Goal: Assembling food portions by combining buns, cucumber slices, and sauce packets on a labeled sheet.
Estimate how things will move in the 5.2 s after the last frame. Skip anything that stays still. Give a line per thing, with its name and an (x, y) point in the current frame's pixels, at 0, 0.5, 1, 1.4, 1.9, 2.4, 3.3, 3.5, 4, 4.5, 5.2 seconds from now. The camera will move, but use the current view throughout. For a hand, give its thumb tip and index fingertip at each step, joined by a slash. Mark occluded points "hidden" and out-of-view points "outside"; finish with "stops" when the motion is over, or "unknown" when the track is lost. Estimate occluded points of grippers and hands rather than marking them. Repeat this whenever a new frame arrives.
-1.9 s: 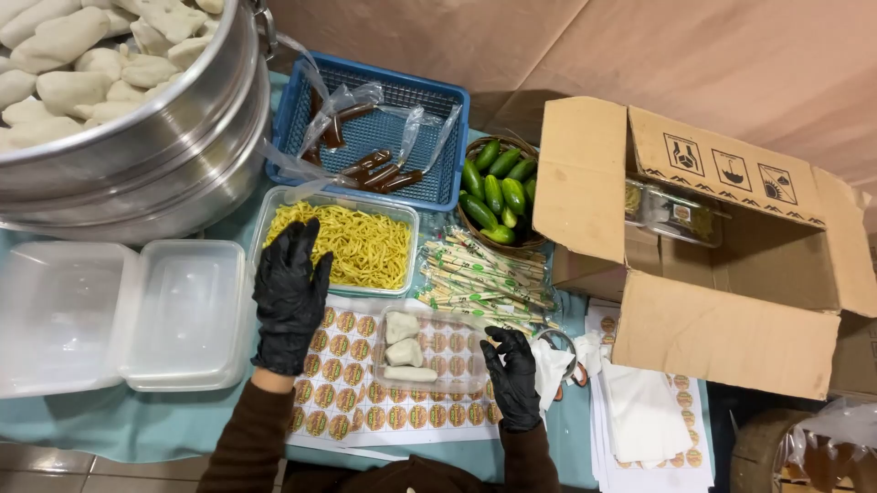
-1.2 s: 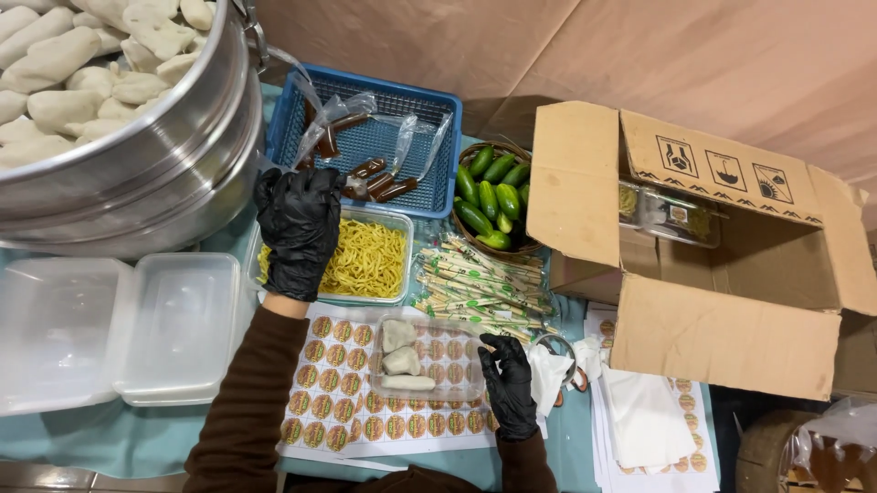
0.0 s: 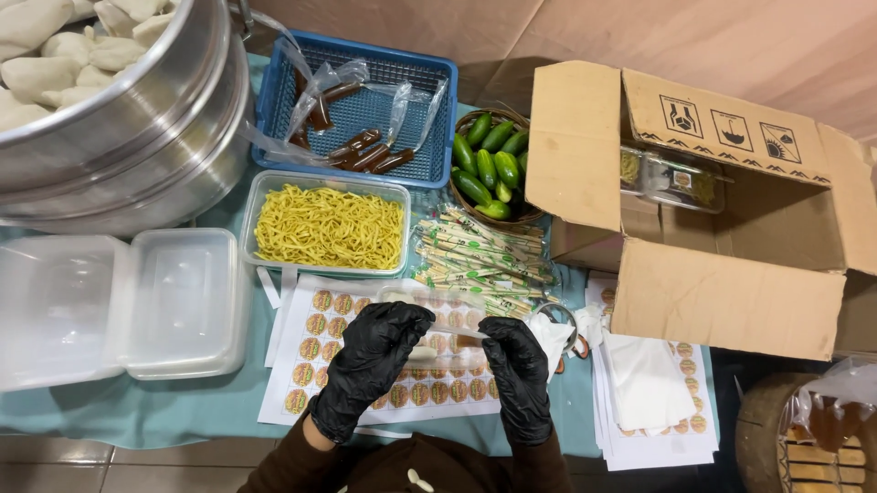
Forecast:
left hand: (418, 324)/(428, 315) (435, 343)/(446, 336) (447, 340)/(457, 325) (439, 331)/(446, 326) (445, 328)/(459, 318) (453, 326)/(459, 312) (422, 299)/(461, 291) (411, 275)/(443, 257) (453, 337)/(455, 331) (455, 344)/(460, 346) (452, 341)/(451, 343)
right hand: (491, 340)/(485, 329) (498, 338)/(490, 331) (480, 340)/(468, 333) (474, 342)/(465, 332) (460, 342)/(454, 331) (452, 345)/(470, 308) (450, 350)/(460, 319) (451, 354)/(456, 338) (455, 351)/(453, 342) (464, 346)/(460, 320) (498, 315)/(481, 302)

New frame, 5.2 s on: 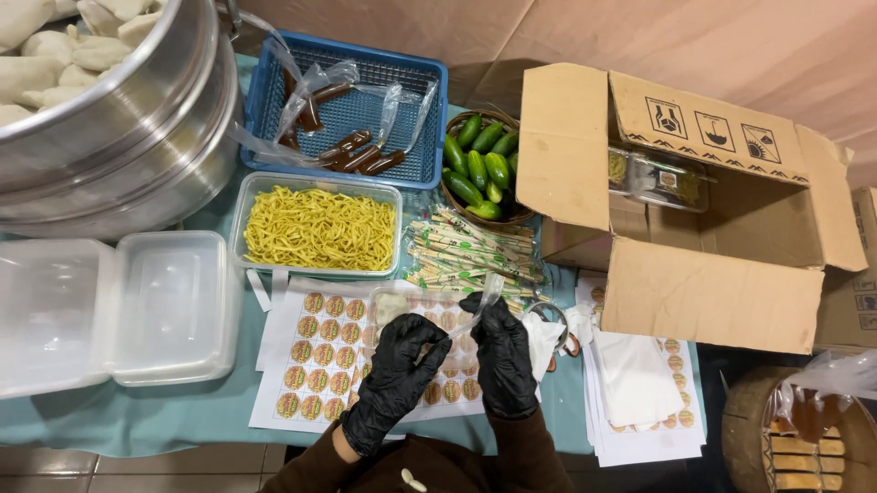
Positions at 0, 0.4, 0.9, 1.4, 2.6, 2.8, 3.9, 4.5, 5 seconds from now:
brown sauce packet: (459, 330) (437, 322) (454, 333) (454, 335) (454, 334) (452, 339) (426, 308) (438, 330) (432, 324)
left hand: (446, 340)/(445, 342) (424, 340)/(433, 336) (442, 348)/(437, 355) (440, 350)/(440, 350) (436, 347)/(441, 347) (439, 343)/(442, 335) (431, 337)/(449, 324) (423, 328)/(440, 314) (417, 322)/(433, 305)
right hand: (492, 313)/(474, 300) (477, 325)/(464, 304) (473, 314)/(452, 305) (494, 291)/(480, 291) (493, 299)/(478, 300) (490, 323)/(477, 334) (462, 353)/(464, 323) (462, 359)/(446, 350) (433, 366)/(436, 338)

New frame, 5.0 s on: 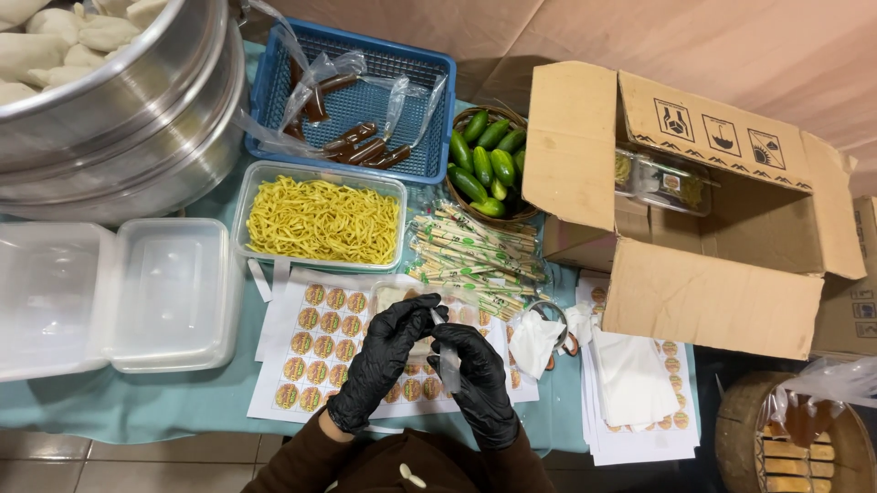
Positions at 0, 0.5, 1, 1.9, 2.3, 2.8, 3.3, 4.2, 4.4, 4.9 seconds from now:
brown sauce packet: (437, 319) (421, 297) (424, 298) (427, 332) (431, 330) (432, 329) (436, 326) (428, 315) (426, 311) (422, 306)
left hand: (422, 317)/(438, 300) (428, 319)/(439, 304) (431, 326)/(432, 292) (429, 321)/(429, 297) (429, 319)/(431, 301) (431, 322)/(432, 302) (427, 319)/(433, 301) (424, 321)/(424, 292) (425, 319)/(419, 288) (412, 312)/(406, 281)
right hand: (436, 361)/(440, 333) (447, 348)/(437, 341) (440, 340)/(444, 345) (434, 350)/(446, 323) (438, 351)/(429, 340) (441, 355)/(439, 342) (460, 355)/(448, 342) (443, 348)/(444, 336) (444, 349)/(444, 338) (454, 355)/(439, 351)

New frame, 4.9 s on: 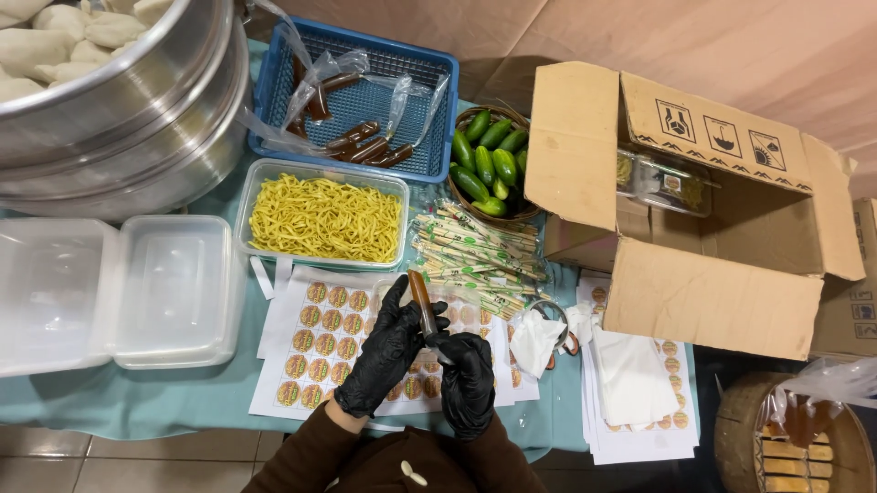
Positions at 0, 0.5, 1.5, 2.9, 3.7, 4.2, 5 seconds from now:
brown sauce packet: (423, 304) (423, 315) (436, 318) (416, 308) (459, 340) (462, 335) (458, 331)
left hand: (413, 310)/(407, 280) (409, 308)/(432, 289) (447, 338)/(451, 311) (413, 331)/(431, 319) (455, 364)/(449, 310) (458, 349)/(466, 316) (455, 346)/(461, 320)
right hand: (455, 353)/(440, 350) (444, 346)/(441, 347) (451, 342)/(452, 336) (450, 348)/(431, 331) (489, 320)/(470, 324) (484, 326)/(470, 343) (468, 336)/(464, 324)

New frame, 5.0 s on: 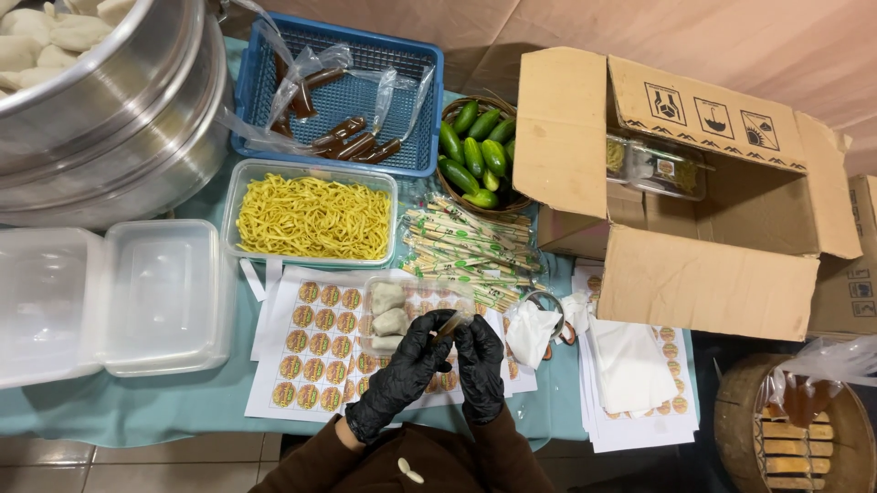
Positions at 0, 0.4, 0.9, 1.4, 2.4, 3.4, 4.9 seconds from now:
brown sauce packet: (451, 326) (441, 322) (449, 330) (450, 330) (445, 323) (446, 323) (428, 329)
left hand: (447, 341)/(453, 315) (439, 333)/(444, 313) (443, 341)/(452, 328) (444, 337)/(449, 329) (437, 338)/(428, 299) (435, 335)/(442, 317) (425, 317)/(409, 278)
right hand: (462, 331)/(457, 319) (457, 329)/(458, 312) (469, 329)/(460, 310) (467, 325)/(465, 317) (452, 329)/(459, 311) (450, 330)/(454, 310) (426, 331)/(430, 327)

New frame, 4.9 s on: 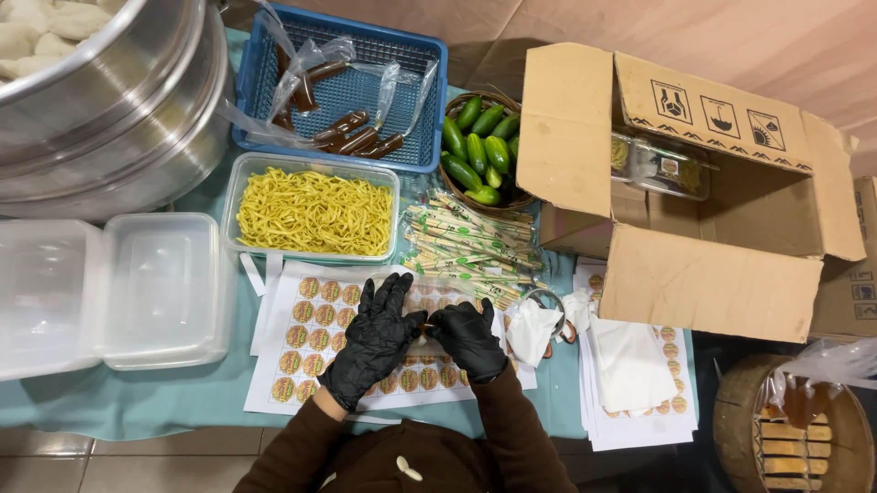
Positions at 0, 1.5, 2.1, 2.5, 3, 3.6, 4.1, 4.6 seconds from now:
left hand: (426, 316)/(410, 276) (421, 352)/(421, 321) (423, 353)/(424, 321) (422, 351)/(426, 320) (421, 348)/(426, 318) (352, 281)/(349, 240) (354, 279)/(331, 230) (359, 289)/(330, 239)
right hand: (427, 330)/(431, 325) (438, 350)/(437, 322) (439, 349)/(432, 322) (430, 355)/(431, 326) (441, 351)/(433, 328) (461, 318)/(459, 306) (486, 230)/(481, 216) (458, 182)/(470, 155)

